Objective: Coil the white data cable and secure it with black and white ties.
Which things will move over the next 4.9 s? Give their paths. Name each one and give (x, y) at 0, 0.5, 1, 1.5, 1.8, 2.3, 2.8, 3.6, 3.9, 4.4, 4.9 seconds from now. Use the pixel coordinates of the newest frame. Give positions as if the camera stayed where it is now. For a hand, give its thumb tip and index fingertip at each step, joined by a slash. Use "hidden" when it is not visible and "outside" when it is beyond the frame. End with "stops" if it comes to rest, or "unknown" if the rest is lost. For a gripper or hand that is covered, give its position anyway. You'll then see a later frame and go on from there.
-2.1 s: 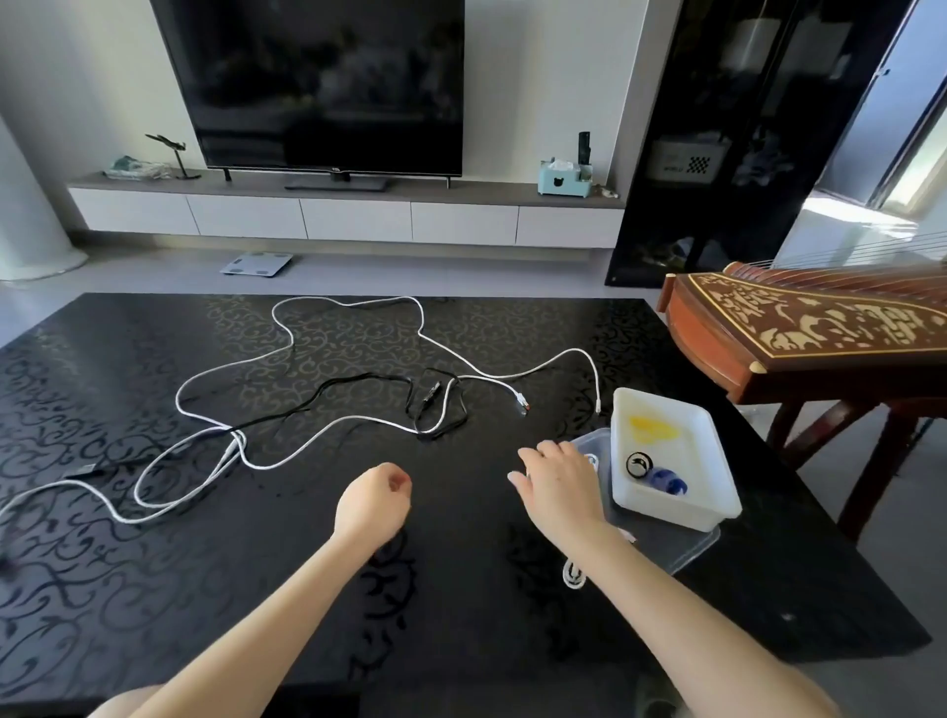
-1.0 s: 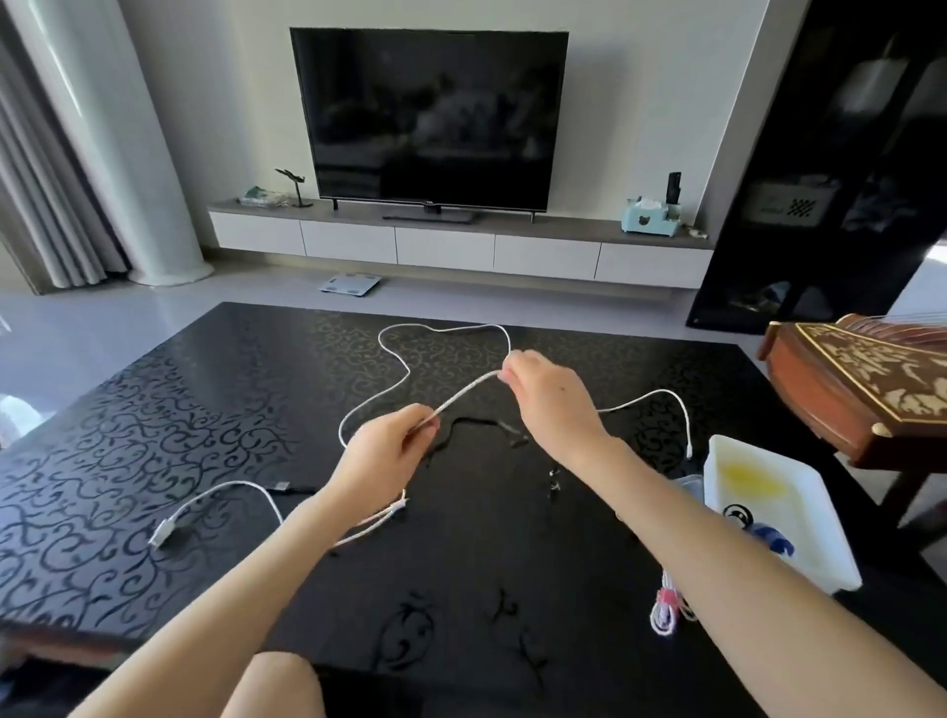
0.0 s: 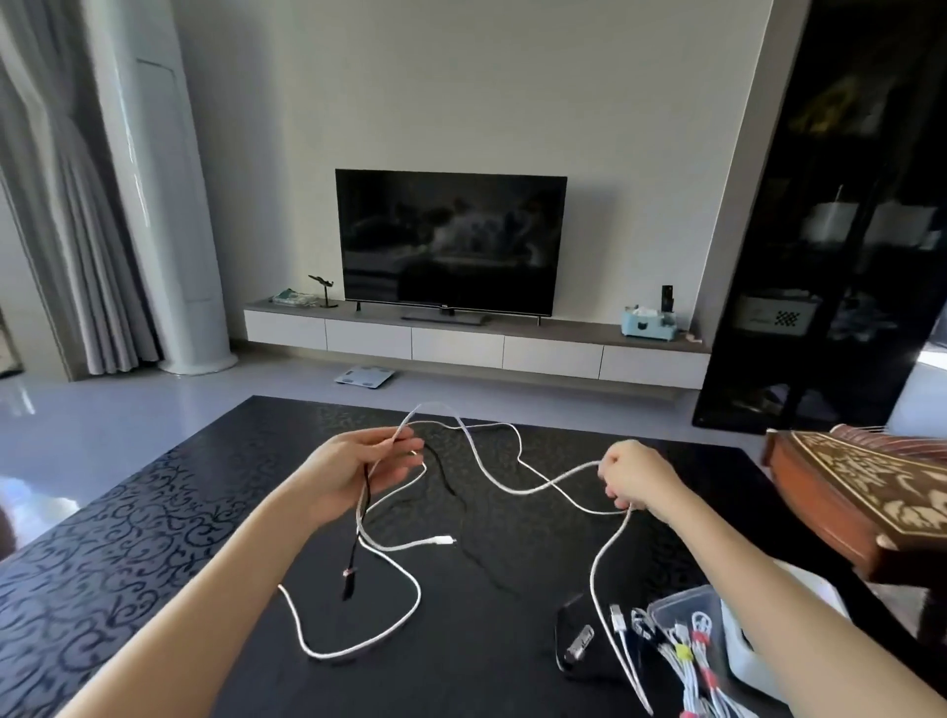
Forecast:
white USB data cable: (511, 490) (504, 442) (615, 422) (574, 457) (545, 497) (526, 549) (544, 476) (532, 514) (532, 522) (484, 478) (467, 449)
black data cable: (440, 471) (468, 482) (437, 549) (458, 622) stops
left hand: (395, 447)/(415, 436) (411, 441)/(434, 438) (402, 470)/(390, 457) (461, 416)/(508, 437) (512, 461)/(552, 480) (471, 431)/(487, 457) (467, 415)/(484, 450) (537, 476)/(549, 501) (548, 496)/(562, 507) (493, 424)/(499, 436) (508, 404)/(476, 423)
right hand: (613, 472)/(603, 478) (511, 437)/(510, 451) (612, 410)/(594, 424) (568, 458)/(556, 479) (533, 515)/(530, 554) (550, 599)/(553, 649) (606, 498)/(600, 502) (557, 429)/(559, 434) (552, 432)/(560, 447) (538, 548)/(504, 577) (562, 597)/(554, 621)

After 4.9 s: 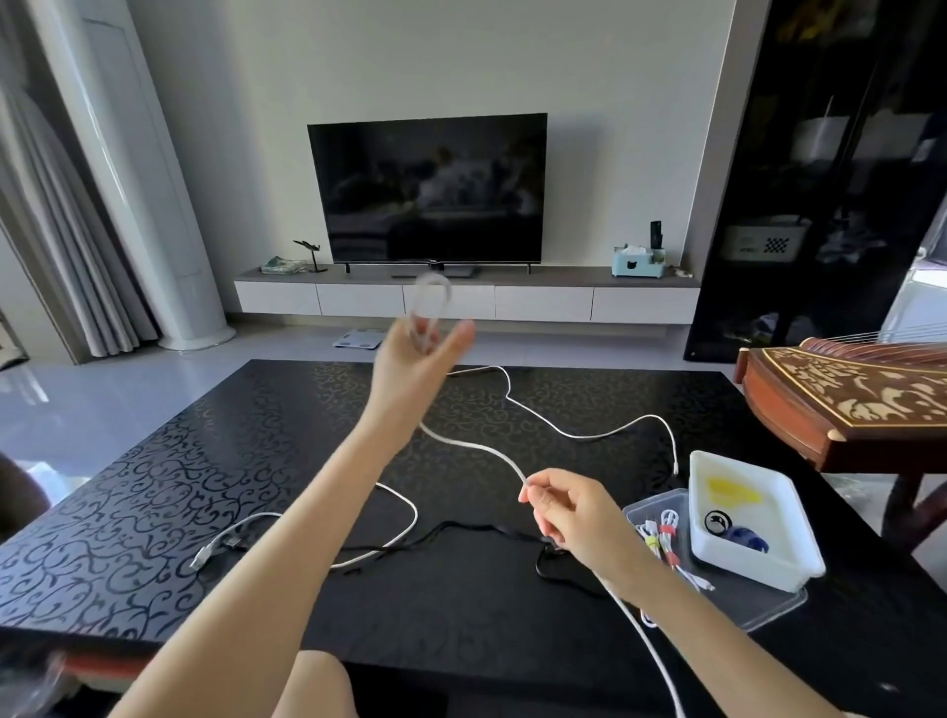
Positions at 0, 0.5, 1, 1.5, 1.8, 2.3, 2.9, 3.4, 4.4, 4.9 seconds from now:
white USB data cable: (429, 363) (515, 450) (518, 441) (518, 453) (514, 462) (478, 426) (532, 468) (527, 478) (579, 556) (561, 510)
left hand: (465, 322)/(439, 343) (546, 444)/(533, 472) (524, 423)/(525, 475) (532, 425)/(546, 466) (532, 433)/(549, 464) (493, 390)/(493, 408) (556, 414)/(564, 499) (562, 437)/(531, 488) (624, 547)/(593, 559) (566, 480)/(570, 509)
right hand: (528, 489)/(520, 506) (555, 389)/(552, 406) (548, 402)/(550, 427) (553, 388)/(549, 411) (550, 400)/(550, 423) (522, 552)/(491, 520) (529, 446)/(542, 454) (568, 460)/(569, 394) (625, 536)/(624, 554) (731, 512)/(714, 497)

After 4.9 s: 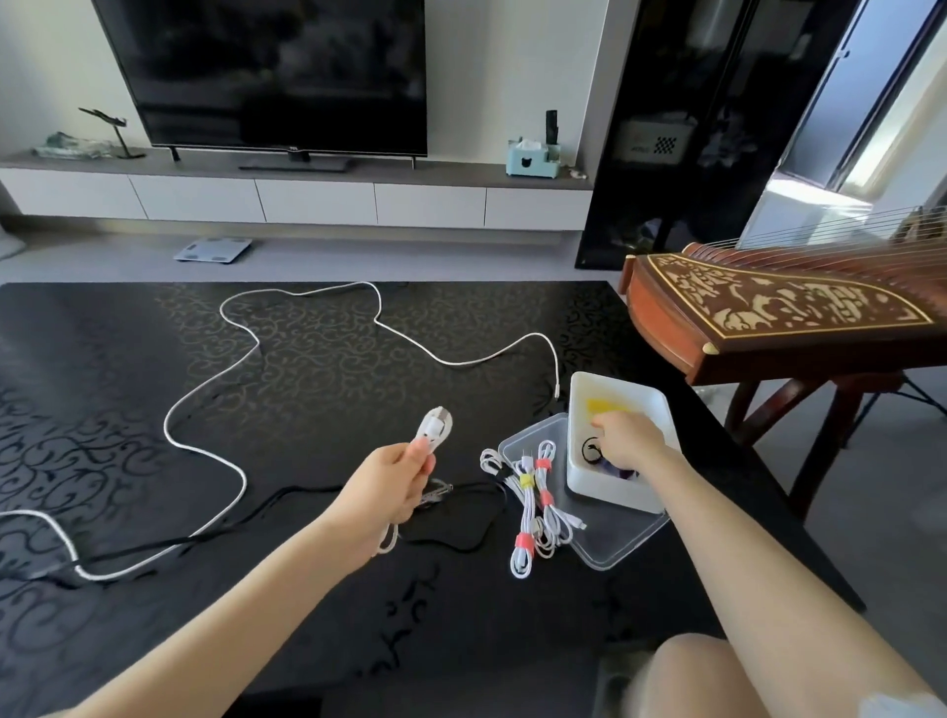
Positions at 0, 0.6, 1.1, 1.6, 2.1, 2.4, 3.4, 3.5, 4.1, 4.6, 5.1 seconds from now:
white USB data cable: (414, 474) (432, 474) (386, 495) (369, 509) (395, 519) (388, 526) (379, 523) (381, 524) (389, 518) (368, 550) (348, 596)
black velcro tie: (592, 450) (508, 436) (408, 492) (393, 511) (417, 534) (412, 536) (609, 542) (607, 548) (604, 583) stops
white velcro tie: (593, 450) (509, 436) (411, 485) (404, 504) (431, 513) (410, 529) (422, 529) (427, 530) (436, 524) (402, 545) (402, 588)
left hand: (422, 434)/(425, 471) (440, 430)/(458, 463) (396, 445)/(389, 494) (392, 453)/(378, 492) (426, 478)/(425, 518) (418, 483)/(411, 518) (406, 468)/(405, 503) (408, 470)/(408, 506) (412, 466)/(412, 504) (408, 479)/(401, 523) (424, 527)/(407, 568)
right hand: (609, 439)/(593, 422) (516, 437)/(512, 443) (420, 475)/(424, 486) (419, 492)/(416, 488) (447, 474)/(427, 503) (435, 518)/(429, 519) (614, 498)/(622, 489) (611, 504)/(620, 504) (581, 479)/(574, 477) (435, 509)/(430, 506) (419, 520)/(420, 521)

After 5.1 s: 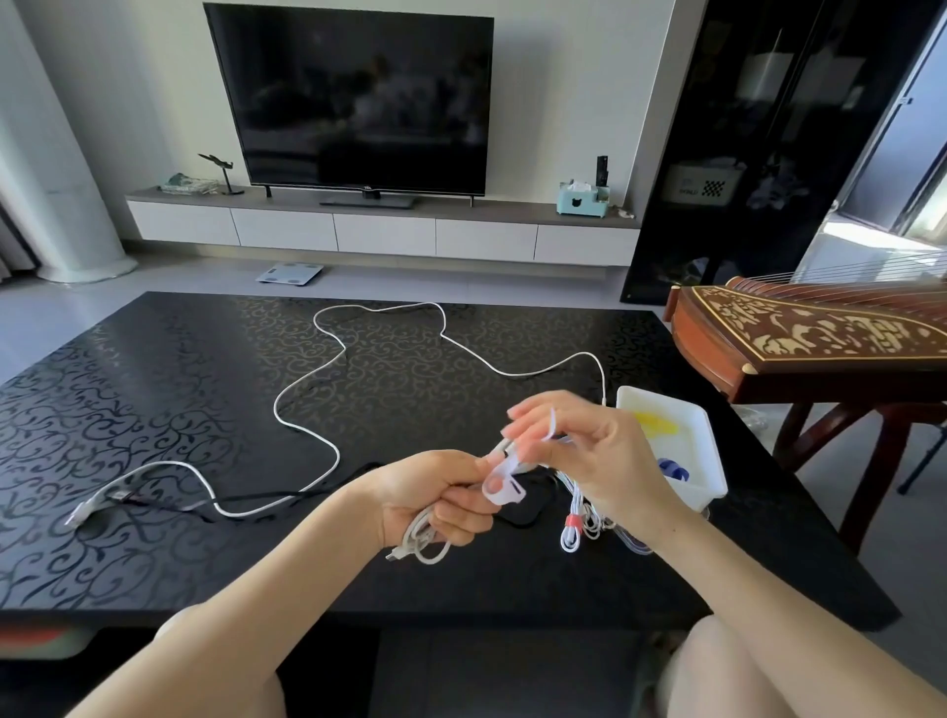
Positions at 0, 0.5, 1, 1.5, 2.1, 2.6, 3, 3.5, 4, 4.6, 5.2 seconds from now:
white USB data cable: (456, 503) (456, 469) (472, 455) (472, 473) (493, 464) (477, 431) (512, 483) (518, 500) (513, 508) (517, 526) (532, 501)
white velcro tie: (512, 471) (566, 415) (545, 443) (519, 452) (499, 444) (510, 454) (528, 467) (532, 488) (525, 493) (540, 491) (552, 470)
left hand: (509, 463)/(501, 484) (478, 435)/(476, 470) (465, 414)/(497, 465) (482, 436)/(497, 415) (495, 423)/(518, 476) (474, 397)/(487, 449) (527, 442)/(529, 499) (533, 460)/(533, 500) (538, 463)/(512, 515) (533, 494)/(498, 533) (541, 491)/(512, 523)
right hand: (514, 446)/(513, 449) (588, 384)/(580, 440) (532, 413)/(505, 450) (508, 429)/(515, 413) (493, 437)/(526, 458) (533, 483)/(521, 477) (543, 446)/(536, 453) (530, 426)/(524, 431) (537, 419)/(511, 427) (561, 422)/(560, 416) (550, 449)/(531, 438)

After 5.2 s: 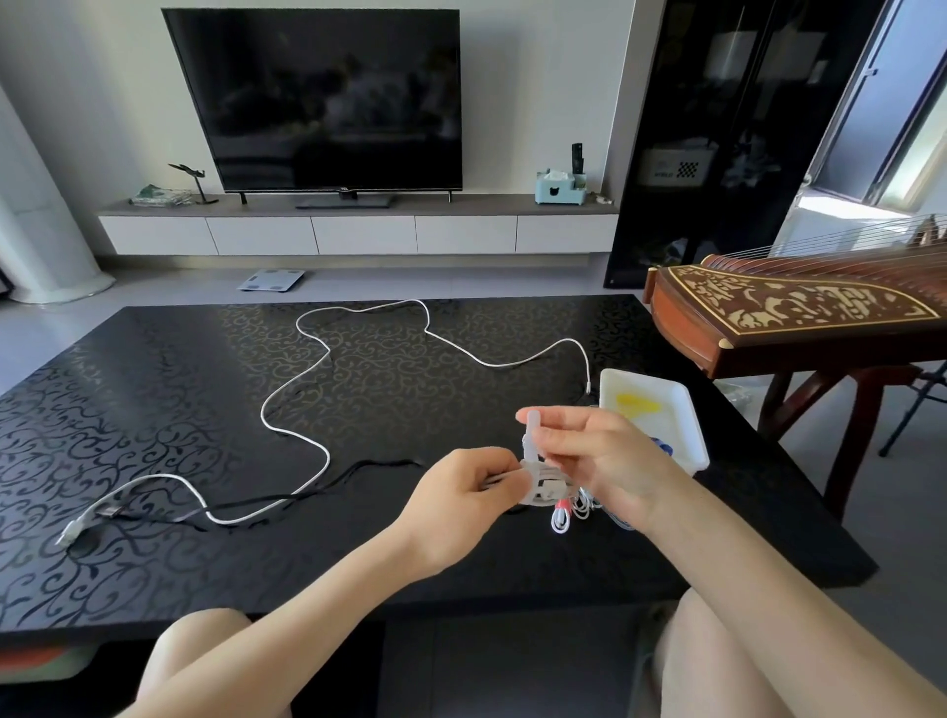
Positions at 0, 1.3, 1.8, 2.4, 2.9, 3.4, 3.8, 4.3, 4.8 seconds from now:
white USB data cable: (513, 483) (530, 469) (539, 471) (548, 474) (557, 462) (541, 444) (545, 436) (544, 446) (533, 469)
white velcro tie: (531, 452) (553, 434) (556, 465) (561, 461) (563, 458) (558, 451) (563, 449) (558, 420) (559, 436)
left hand: (522, 473)/(495, 505) (547, 457)/(539, 459) (553, 470)/(558, 455) (554, 464)/(561, 439) (558, 435)/(556, 461) (543, 426)/(551, 430) (555, 425)/(559, 425) (550, 439)/(557, 438) (554, 463)/(553, 460)
right hand: (528, 432)/(511, 422) (543, 422)/(556, 449) (548, 454)/(557, 452) (554, 433)/(562, 461) (554, 455)/(560, 446) (552, 491)/(577, 495) (552, 470)/(583, 474) (553, 444)/(591, 398) (555, 445)/(562, 404)

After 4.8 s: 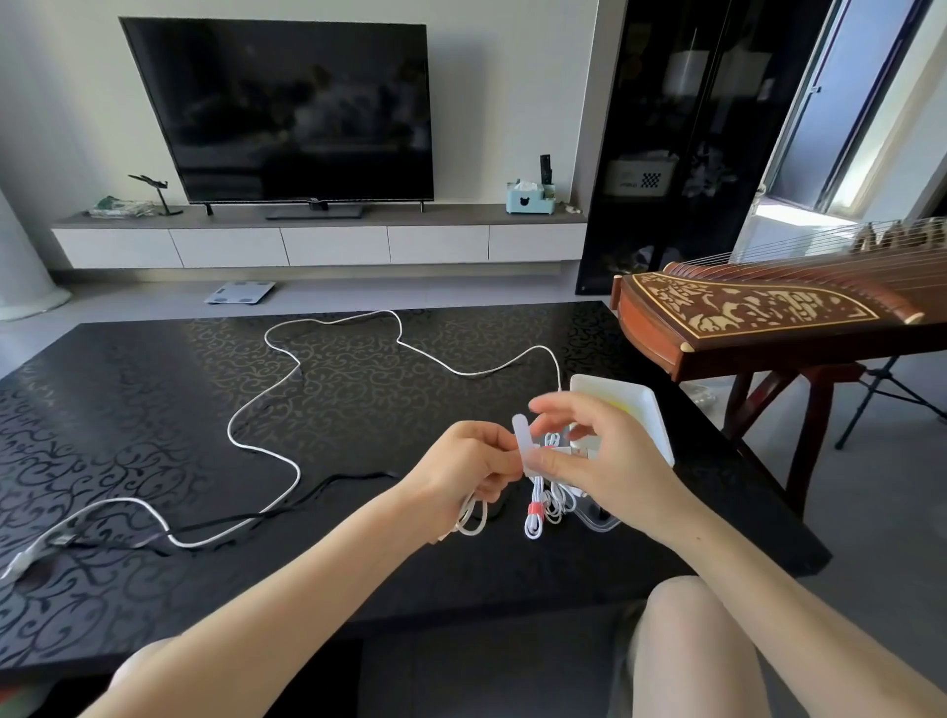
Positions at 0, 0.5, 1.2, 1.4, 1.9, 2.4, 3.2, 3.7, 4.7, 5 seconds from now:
white USB data cable: (500, 477) (512, 470) (503, 420) (502, 427) (503, 466) (484, 422) (428, 431) (453, 461) (421, 489) (419, 499)
black velcro tie: hidden hidden hidden hidden hidden (600, 500) (600, 500) (600, 491) (472, 466) (476, 490)
white velcro tie: (524, 443) (537, 447) (520, 416) (519, 416) (530, 459) (505, 446) (420, 464) (452, 491) (413, 531) (404, 544)
left hand: (521, 470)/(519, 466) (526, 460)/(520, 472) (518, 408)/(520, 420) (520, 409)/(518, 426) (530, 464)/(528, 399) (480, 399)/(505, 402) (450, 386)/(444, 414) (469, 445)/(469, 448) (458, 480)/(437, 475) (457, 488)/(457, 491)
right hand: (519, 452)/(525, 412) (533, 439)/(541, 455) (532, 456)/(508, 442) (530, 459)/(508, 443) (525, 445)/(526, 467) (515, 448)/(497, 453) (626, 442)/(624, 442) (590, 493)/(589, 480) (495, 470)/(477, 460) (492, 483)/(489, 513)

